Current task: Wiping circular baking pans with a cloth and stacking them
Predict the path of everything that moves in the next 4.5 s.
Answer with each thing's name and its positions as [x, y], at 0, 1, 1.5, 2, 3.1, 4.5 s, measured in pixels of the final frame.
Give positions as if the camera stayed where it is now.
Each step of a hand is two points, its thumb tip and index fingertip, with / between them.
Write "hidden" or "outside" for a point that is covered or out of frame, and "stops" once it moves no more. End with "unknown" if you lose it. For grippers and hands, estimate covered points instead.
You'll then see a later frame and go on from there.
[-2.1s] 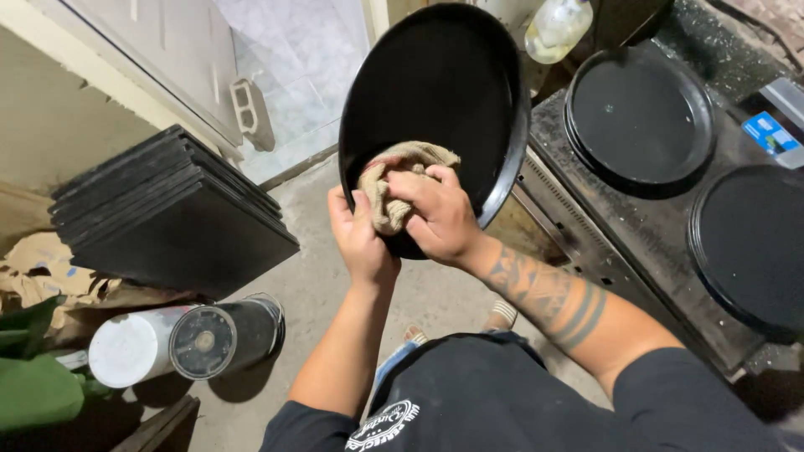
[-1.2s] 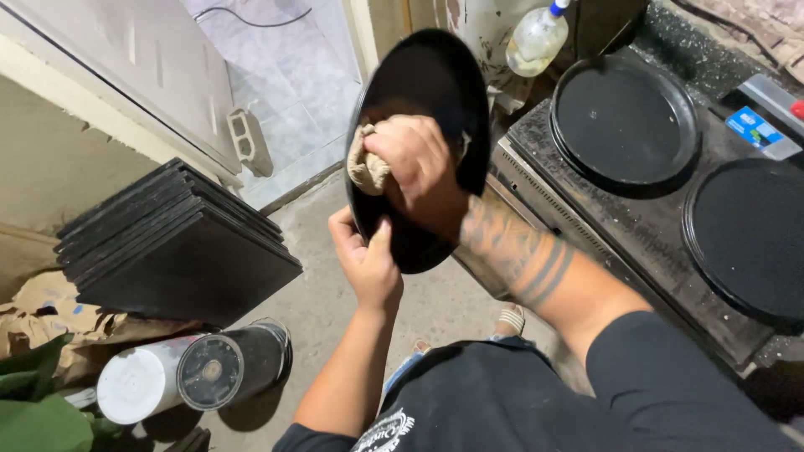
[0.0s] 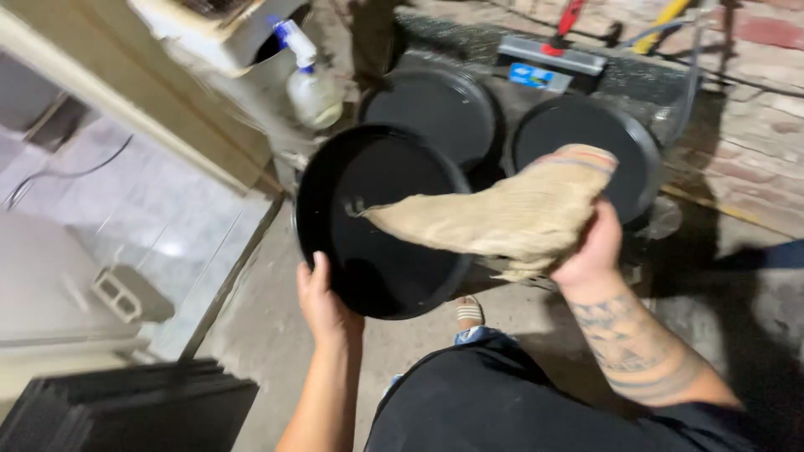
beige cloth: [515, 216] [673, 201] [627, 207] [547, 177] [253, 192] [303, 224]
round black baking pan: [384, 221] [585, 164] stops
round black baking pan: [430, 119] [430, 119] [422, 132] [417, 128] [253, 250] [205, 264]
left hand: [317, 246]/[318, 256] [457, 146]/[442, 156] [365, 144]/[353, 150] [359, 142]/[361, 145] [197, 329]/[215, 321] [181, 361]/[174, 347]
right hand: [580, 176]/[562, 166] [711, 186]/[701, 165] [663, 187]/[648, 170] [566, 154]/[561, 129] [259, 234]/[241, 227] [302, 210]/[315, 217]

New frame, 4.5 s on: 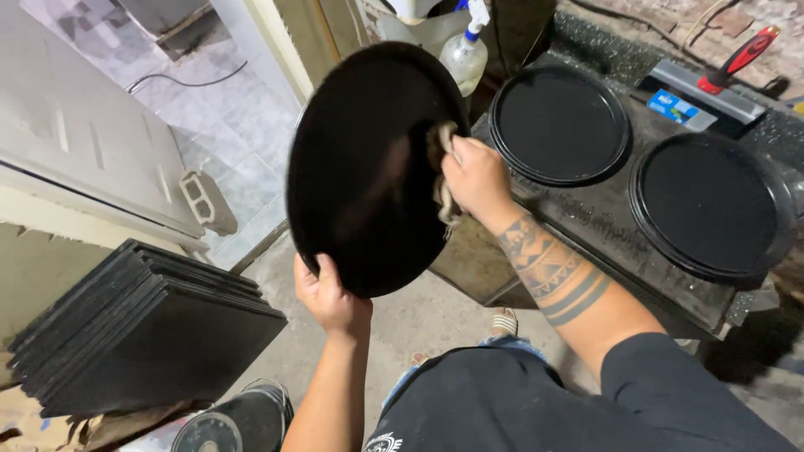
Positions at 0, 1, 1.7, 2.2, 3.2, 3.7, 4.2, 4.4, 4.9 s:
beige cloth: [446, 169] [382, 131] [469, 155] [673, 283] [746, 291] [712, 288] [702, 249] [737, 171] [502, 108]
round black baking pan: [377, 169] [419, 166] [428, 167] [586, 175] [722, 206] stops
round black baking pan: [559, 124] [559, 124] [559, 124] [559, 124] [559, 124] [559, 124] [568, 120] [575, 115] [514, 169]
left hand: [319, 252]/[317, 237] [357, 237]/[351, 224] [358, 228]/[359, 253] [508, 175]/[509, 182] [541, 133]/[524, 132] [489, 123]/[475, 126] [508, 100]/[510, 118] [502, 120]/[506, 123] [435, 206]/[441, 208]
right hand: [450, 157]/[459, 166] [395, 163]/[391, 137] [397, 217]/[382, 223] [691, 287]/[693, 269] [777, 289]/[785, 275] [738, 284]/[739, 271] [718, 236]/[715, 226] [746, 198]/[785, 140] [509, 135]/[518, 108]

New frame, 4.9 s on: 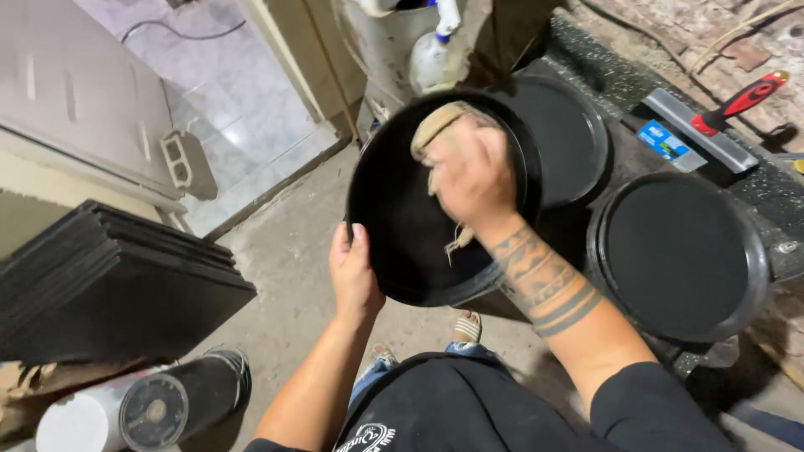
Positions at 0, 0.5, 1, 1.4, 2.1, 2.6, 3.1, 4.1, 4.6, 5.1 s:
beige cloth: [440, 128] [364, 167] [416, 180] [345, 286] [494, 249] [762, 385] [741, 394] [718, 257] [527, 140] [431, 220]
round black baking pan: [442, 197] [374, 226] [308, 184] [382, 189] [529, 180] [656, 241] [683, 254] stops
round black baking pan: [553, 138] [553, 138] [553, 138] [553, 138] [553, 138] [553, 138] [553, 138] [530, 146] [506, 197] [395, 211]
left hand: [358, 222]/[367, 224] [302, 246]/[312, 251] [227, 239]/[239, 244] [309, 247]/[311, 243] [439, 186]/[443, 192] [597, 203]/[591, 223] [532, 154]/[512, 150] [460, 131]/[466, 139] [423, 199]/[428, 197] [306, 243]/[320, 240]
right hand: [446, 158]/[455, 131] [369, 181]/[362, 163] [405, 218]/[407, 212] [341, 258]/[347, 272] [489, 265]/[498, 246] [791, 403]/outside [779, 413]/[781, 406] [752, 283]/outside [512, 166]/[531, 150] [435, 242]/[444, 211]

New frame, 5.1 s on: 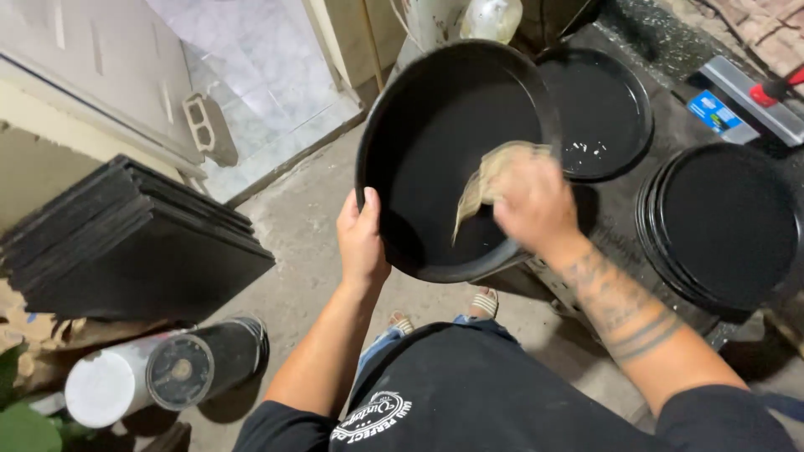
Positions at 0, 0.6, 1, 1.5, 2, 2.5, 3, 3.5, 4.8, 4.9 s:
beige cloth: [492, 173] [448, 165] [401, 198] [436, 151] [432, 159] [454, 139] [448, 174] [457, 192] [480, 168] [475, 167]
round black baking pan: [459, 161] [388, 152] [377, 149] [370, 151] [371, 155] [364, 152] [362, 150] [383, 158] [401, 149] [401, 149]
left hand: [369, 189]/[380, 188] [302, 194]/[317, 192] [295, 195]/[309, 189] [288, 198]/[301, 191] [288, 200]/[302, 196] [287, 204]/[299, 196] [278, 205]/[292, 199] [300, 202]/[317, 202] [324, 196]/[338, 197] [323, 196]/[338, 196]
right hand: [493, 196]/[508, 163] [442, 197]/[448, 188] [399, 224]/[398, 206] [445, 181]/[447, 169] [436, 180]/[437, 161] [459, 169]/[455, 157] [448, 191]/[462, 168] [459, 193]/[476, 188] [480, 174]/[497, 177] [474, 174]/[494, 176]

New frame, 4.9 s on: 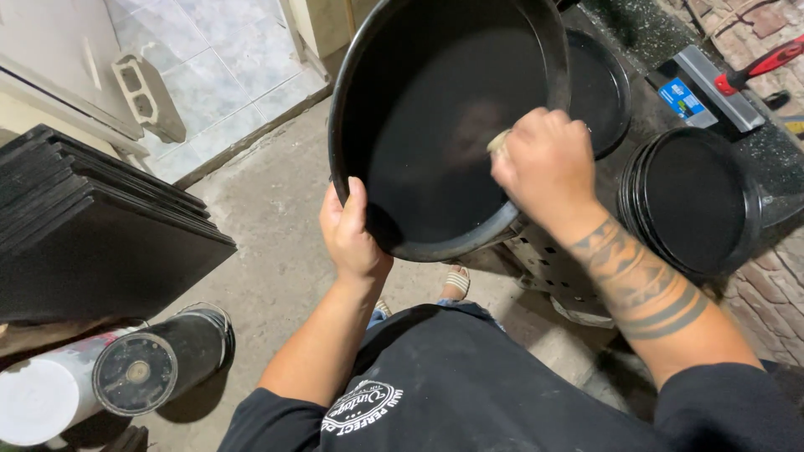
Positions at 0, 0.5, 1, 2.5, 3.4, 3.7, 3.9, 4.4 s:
beige cloth: [499, 144] [445, 208] [494, 180] [729, 288] [768, 288] [710, 282] [701, 274] [674, 162]
round black baking pan: [450, 123] [437, 121] [438, 101] [644, 181] [689, 209] stops
round black baking pan: [594, 94] [594, 94] [594, 94] [594, 94] [594, 94] [594, 94] [590, 85] [651, 62]
left hand: [350, 175]/[364, 175] [354, 174]/[364, 176] [338, 162]/[351, 161] [606, 148]/[581, 156] [502, 90]/[477, 88] [498, 82]/[480, 80] [509, 73]/[500, 81] [503, 86]/[498, 84]
right hand: [498, 152]/[519, 154] [427, 237]/[439, 240] [493, 168]/[513, 162] [773, 281]/[770, 279] [800, 294]/outside [751, 281]/[747, 257] [719, 264]/[718, 241] [681, 152]/[711, 131]

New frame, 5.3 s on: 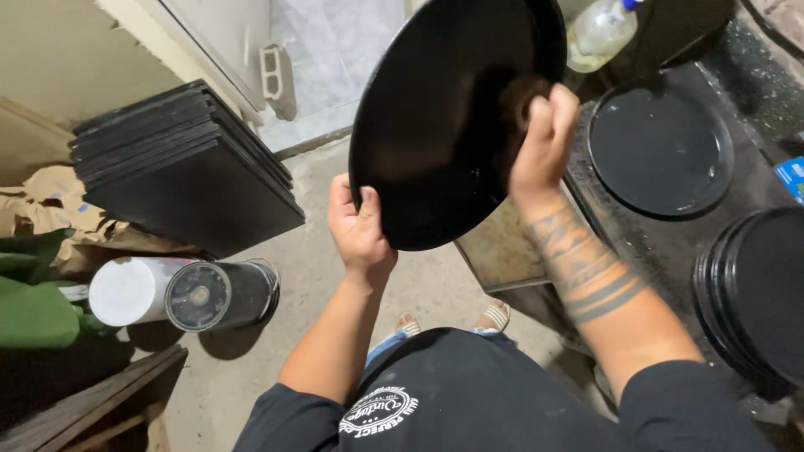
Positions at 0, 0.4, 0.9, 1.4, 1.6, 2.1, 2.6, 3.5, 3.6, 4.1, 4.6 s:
beige cloth: [530, 107] [350, 230] [360, 164] [378, 54] [455, 142] [561, 262] outside outside [797, 365] [795, 263] [716, 115]
round black baking pan: [455, 116] [395, 121] [349, 132] [393, 158] [389, 144] [594, 157] [787, 265] [802, 301] stops
round black baking pan: [661, 148] [661, 148] [661, 148] [661, 148] [661, 148] [661, 148] [661, 148] [661, 148] [661, 146] [716, 129] [717, 116]
left hand: [365, 186]/[369, 189] [306, 204]/[319, 203] [291, 219]/[307, 213] [330, 224]/[336, 219] [321, 216]/[327, 216] [477, 154]/[481, 156] [722, 210]/[706, 226] [580, 131]/[553, 128] [589, 123]/[565, 130] [593, 117]/[585, 117] [546, 138]/[548, 132]
right hand: [543, 105]/[552, 91] [349, 238]/[347, 239] [407, 222]/[410, 213] [372, 97]/[368, 81] [500, 114]/[501, 104] [587, 249]/[580, 230] outside outside outside outside [641, 157]/[667, 147]

